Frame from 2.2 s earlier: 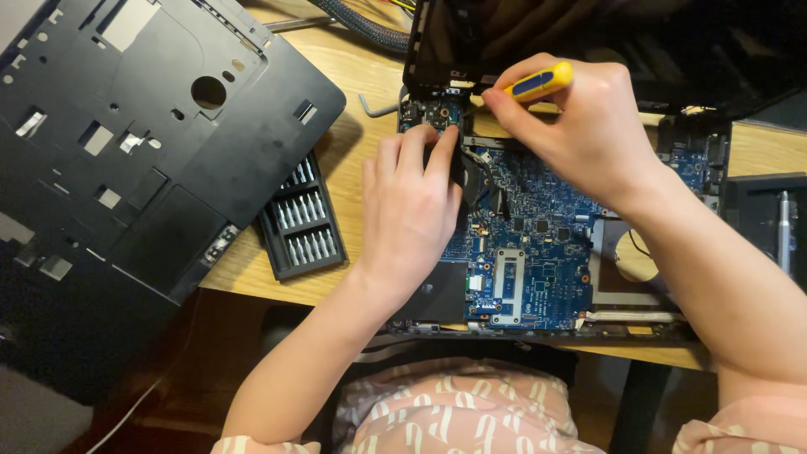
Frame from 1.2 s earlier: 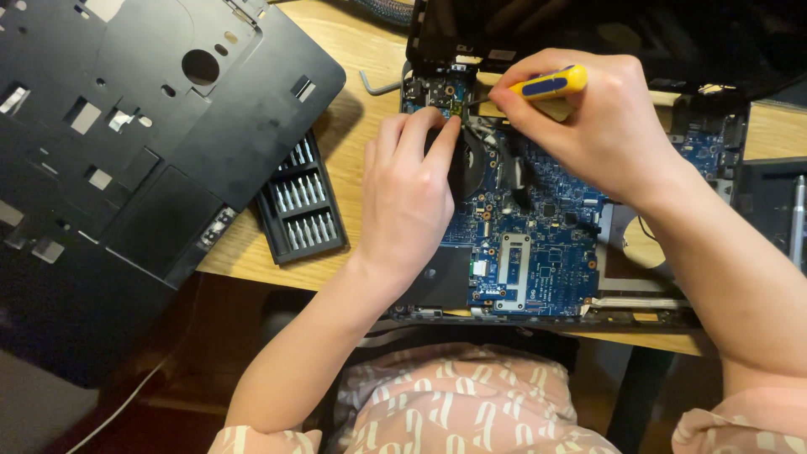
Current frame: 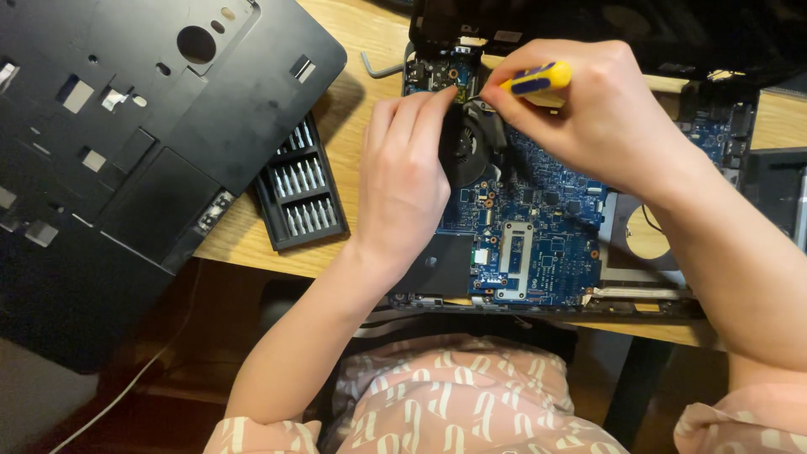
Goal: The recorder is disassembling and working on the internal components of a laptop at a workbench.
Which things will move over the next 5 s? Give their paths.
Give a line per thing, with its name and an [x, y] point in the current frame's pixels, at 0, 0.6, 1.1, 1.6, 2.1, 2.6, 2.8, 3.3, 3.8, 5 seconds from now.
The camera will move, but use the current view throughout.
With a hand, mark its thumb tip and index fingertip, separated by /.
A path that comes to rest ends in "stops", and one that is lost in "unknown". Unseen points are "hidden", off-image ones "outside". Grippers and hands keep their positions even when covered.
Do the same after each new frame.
yellow and blue screwdriver: [530, 82] [653, 47] [570, 161] [628, 220] [635, 226] [622, 224] [617, 226] [599, 226] [614, 213] [609, 216]
left hand: [427, 141]/[446, 88] [447, 157]/[468, 100] [474, 156]/[488, 106] [509, 187]/[508, 155] [490, 195]/[486, 173] [498, 193]/[493, 172] [498, 191]/[494, 170] [493, 188]/[494, 170] [478, 189]/[499, 164] [451, 188]/[499, 168]
right hand: [489, 94]/[501, 82] [570, 62]/[562, 56] [562, 180]/[543, 147] [617, 232]/[597, 204] [609, 230]/[603, 211] [603, 231]/[592, 210] [601, 235]/[587, 211] [590, 237]/[572, 212] [595, 219]/[588, 202] [590, 226]/[584, 206]

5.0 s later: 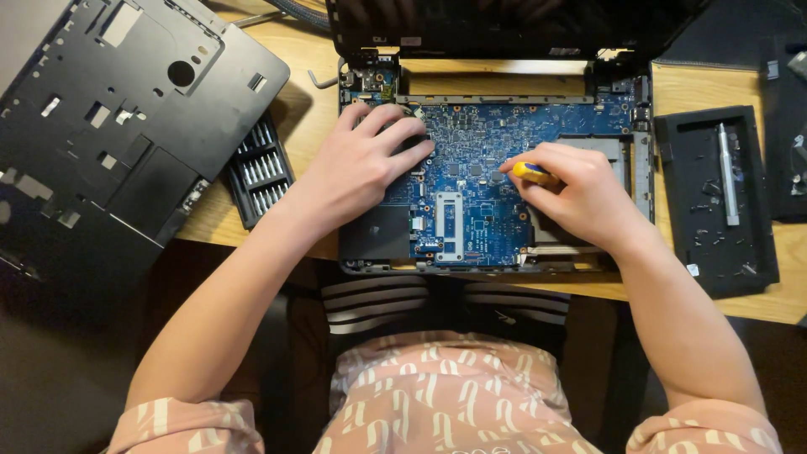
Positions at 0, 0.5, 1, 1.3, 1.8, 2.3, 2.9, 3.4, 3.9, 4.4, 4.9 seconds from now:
yellow and blue screwdriver: [530, 173] [528, 168] [527, 171] [524, 167] [520, 167] [440, 190] [442, 169] [427, 198] [438, 176] [436, 190] [436, 170]
left hand: [392, 165]/[428, 142] [377, 171]/[416, 143] [396, 161]/[419, 140] [379, 165]/[410, 138] [377, 179]/[405, 156] [369, 178]/[404, 158] [370, 176]/[399, 151] [374, 165]/[399, 147] [363, 172]/[391, 154] [350, 278]/[360, 235] [383, 291]/[368, 230]
right hand: [517, 184]/[507, 167] [512, 176]/[507, 163] [510, 179]/[504, 166] [508, 176]/[501, 165] [506, 178]/[498, 165] [449, 205]/[414, 166] [442, 187]/[418, 170] [432, 212]/[407, 172] [441, 196]/[417, 172] [439, 206]/[414, 170] [420, 180]/[418, 164]

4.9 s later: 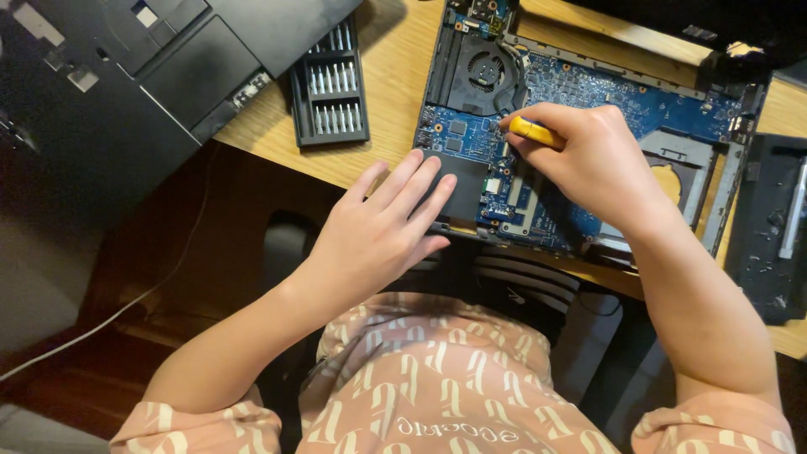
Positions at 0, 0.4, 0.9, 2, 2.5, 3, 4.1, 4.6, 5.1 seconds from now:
yellow and blue screwdriver: [532, 131] [528, 123] [531, 123] [542, 121] [529, 119] [523, 150] [557, 129] [620, 138] [595, 149]
left hand: [441, 249]/[447, 179] [433, 239]/[436, 184] [438, 233]/[440, 182] [431, 211]/[431, 164] [428, 205]/[431, 158] [428, 156]/[451, 123] [455, 141]/[487, 116] [498, 217]/[503, 157] [499, 217]/[506, 157]
right hand: [512, 138]/[512, 119] [506, 132]/[513, 115] [505, 131]/[521, 122] [515, 127]/[529, 112] [510, 125]/[518, 107] [530, 164]/[500, 129] [545, 153]/[507, 132] [585, 140]/[570, 127] [559, 152]/[546, 147]

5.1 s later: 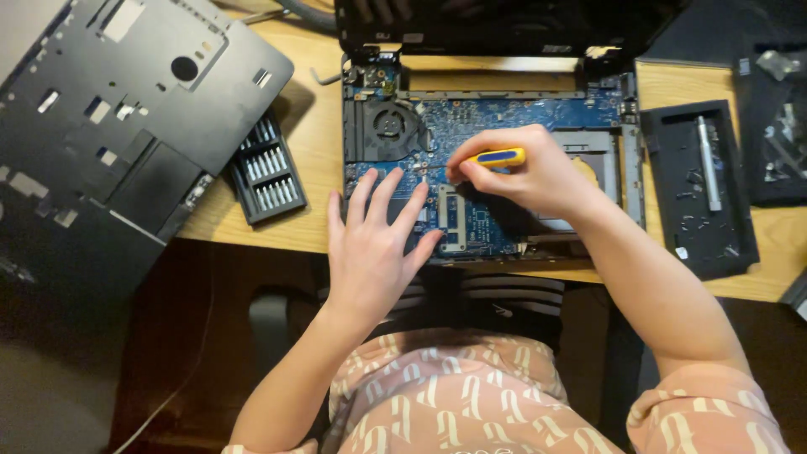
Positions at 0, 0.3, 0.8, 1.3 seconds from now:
yellow and blue screwdriver: [493, 159] [493, 159] [493, 199] [474, 232]
left hand: [437, 237]/[424, 186] [439, 236]/[428, 186] [412, 243]/[403, 208] [413, 249]/[401, 210]
right hand: [465, 169]/[455, 168] [464, 172]/[453, 166] [464, 209]/[450, 186] [449, 227]/[441, 217]

